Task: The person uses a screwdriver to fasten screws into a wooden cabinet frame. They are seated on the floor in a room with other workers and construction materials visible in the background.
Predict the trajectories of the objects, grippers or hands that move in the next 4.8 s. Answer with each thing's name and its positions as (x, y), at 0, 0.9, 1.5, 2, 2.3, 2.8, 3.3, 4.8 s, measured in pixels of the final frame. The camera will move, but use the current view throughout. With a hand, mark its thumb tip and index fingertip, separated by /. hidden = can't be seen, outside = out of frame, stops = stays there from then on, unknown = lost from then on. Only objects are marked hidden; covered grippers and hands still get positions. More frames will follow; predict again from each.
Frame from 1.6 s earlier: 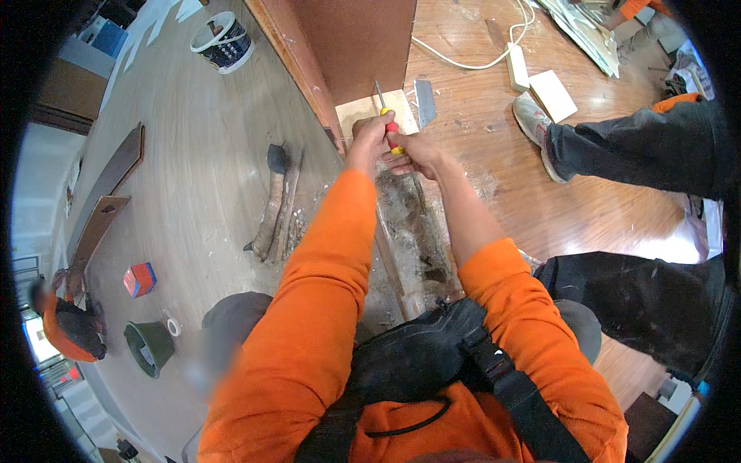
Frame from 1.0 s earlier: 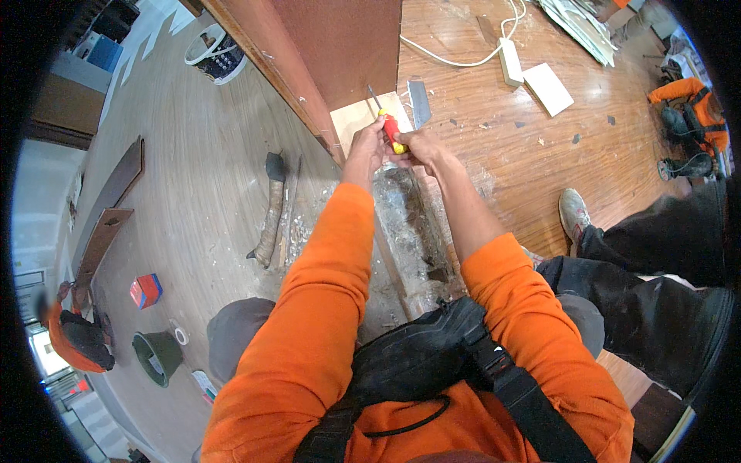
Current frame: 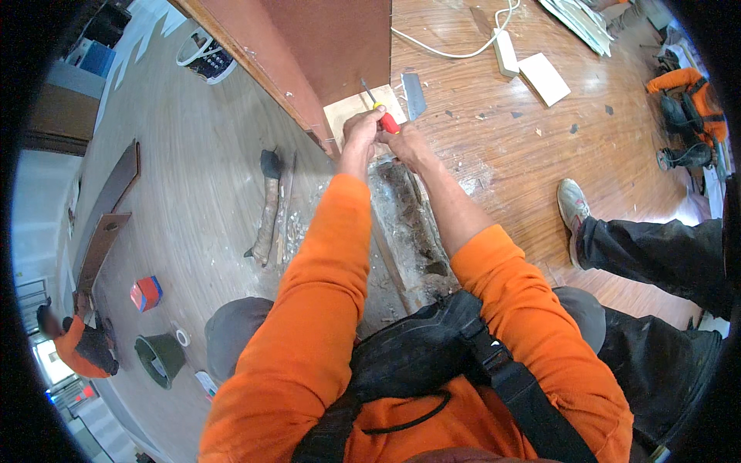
red and yellow screwdriver: (383, 116) (370, 121) stops
left hand: (379, 110)/(381, 114) (368, 111)/(370, 116) (367, 109)/(375, 117) (373, 111)/(378, 125) (362, 114)/(377, 118) (376, 111)/(389, 117) (381, 110)/(384, 120) (359, 111)/(377, 109)
right hand: (377, 134)/(387, 137) (375, 129)/(371, 143) (368, 142)/(377, 146) (374, 145)/(391, 147) (375, 141)/(372, 151) (376, 142)/(385, 149) (381, 142)/(391, 145) (384, 131)/(382, 143)

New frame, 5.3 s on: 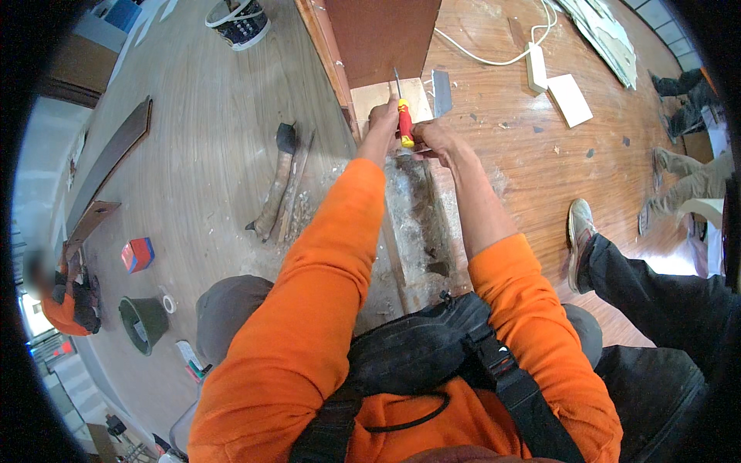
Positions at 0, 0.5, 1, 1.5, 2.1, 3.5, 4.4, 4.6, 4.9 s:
left hand: (397, 98)/(402, 108) (398, 98)/(417, 105) (398, 100)/(416, 112) (396, 101)/(411, 111) (397, 105)/(411, 108) (400, 99)/(399, 113) (397, 107)/(407, 115) (406, 105)/(403, 112) (414, 102)/(418, 115)
right hand: (408, 129)/(405, 136) (412, 123)/(413, 138) (405, 135)/(405, 140) (405, 131)/(405, 143) (416, 127)/(408, 135) (393, 135)/(408, 138) (404, 136)/(409, 140) (394, 130)/(397, 138) (410, 136)/(417, 141)

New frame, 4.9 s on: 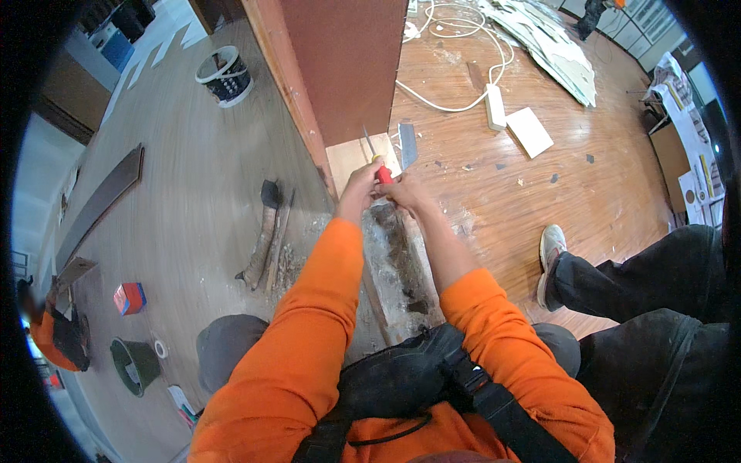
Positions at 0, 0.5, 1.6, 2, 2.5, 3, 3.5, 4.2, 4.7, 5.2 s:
left hand: (381, 156)/(386, 167) (381, 156)/(383, 167) (378, 155)/(380, 167) (370, 159)/(380, 169) (371, 157)/(378, 165) (379, 158)/(382, 174) (379, 159)/(382, 170) (367, 159)/(377, 167) (363, 160)/(368, 167) (368, 160)/(379, 165)
right hand: (379, 187)/(387, 192) (380, 190)/(391, 187) (375, 185)/(381, 191) (370, 189)/(382, 196) (374, 190)/(381, 194) (375, 191)/(386, 191) (376, 191)/(385, 189) (381, 180)/(376, 192) (371, 183)/(368, 196) (379, 184)/(379, 192)

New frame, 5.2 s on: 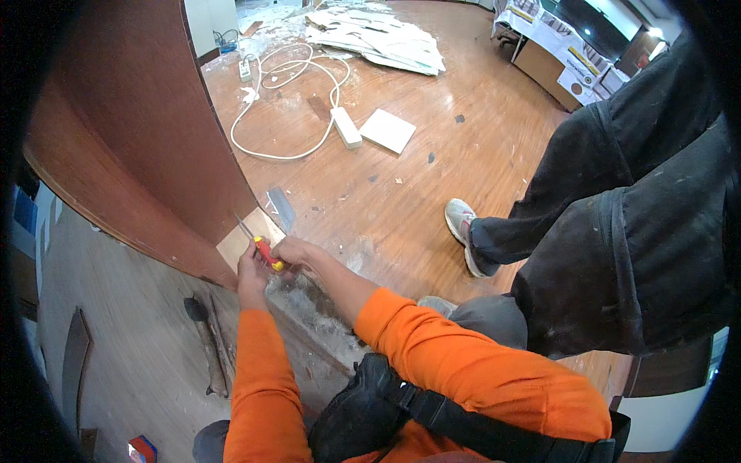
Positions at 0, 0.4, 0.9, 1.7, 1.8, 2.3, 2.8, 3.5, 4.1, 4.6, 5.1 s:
red and yellow screwdriver: (261, 245) (270, 246) (277, 258) (280, 253) (282, 252) (282, 251) (279, 252) (254, 250) (248, 251) stops
left hand: (250, 240)/(262, 239) (239, 222)/(241, 222) (233, 221)/(240, 217) (236, 218)/(246, 218) (237, 217)/(247, 215) (239, 216)/(248, 217) (236, 216)/(242, 220) (242, 228)/(250, 234) (238, 231)/(244, 237) (238, 232)/(247, 242) (231, 241)/(239, 237)
right hand: (265, 258)/(271, 263) (274, 250)/(278, 258) (285, 263)/(288, 270) (289, 258)/(290, 266) (292, 257)/(292, 264) (292, 254)/(292, 263) (287, 254)/(287, 262) (257, 249)/(261, 257) (252, 253)/(250, 261) (255, 259)/(260, 242) (253, 262)/(255, 272)

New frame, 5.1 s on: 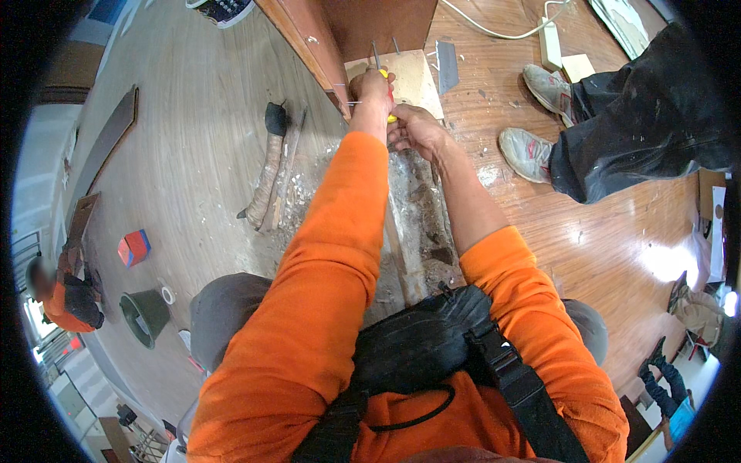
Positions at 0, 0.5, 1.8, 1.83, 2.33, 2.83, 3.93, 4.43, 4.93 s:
red and yellow screwdriver: (386, 87) (391, 89) (377, 83) (383, 76) (392, 73) (389, 77) (376, 85) stops
left hand: (372, 68)/(385, 69) (392, 61)/(383, 73) (422, 285)/(433, 248) (408, 273)/(418, 236) (383, 277)/(397, 232) (394, 275)/(411, 233) (385, 266)/(393, 225) unknown
right hand: (392, 105)/(385, 116) (390, 89)/(380, 103) (390, 73)/(383, 75) (390, 73)/(384, 76) (397, 71)/(383, 73) (396, 73)/(380, 75) (380, 73)/(365, 76) (383, 73)/(374, 82) (398, 72)/(397, 75)

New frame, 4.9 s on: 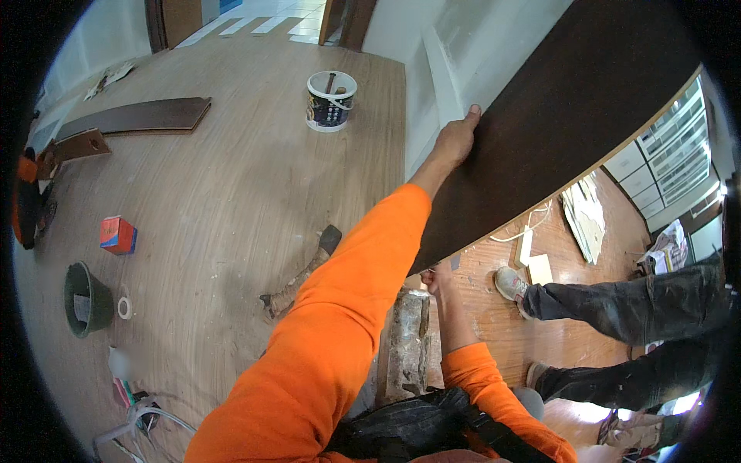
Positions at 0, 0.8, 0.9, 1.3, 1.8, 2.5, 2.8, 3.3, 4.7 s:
left hand: (472, 104)/(468, 124) (459, 254)/(451, 246) (450, 294)/(442, 286) (423, 345)/(423, 327) (421, 343)/(416, 328) (404, 265)/(418, 274) (412, 263)/(418, 274) (409, 268)/(423, 272) (417, 263)/(424, 272)
right hand: (431, 250)/(428, 251) (420, 251)/(411, 247) (415, 248)/(404, 245) (431, 246)/(420, 245) (423, 251)/(414, 247) (417, 253)/(410, 257) (416, 251)/(411, 255) (410, 254)/(410, 263) (409, 251)/(409, 260)

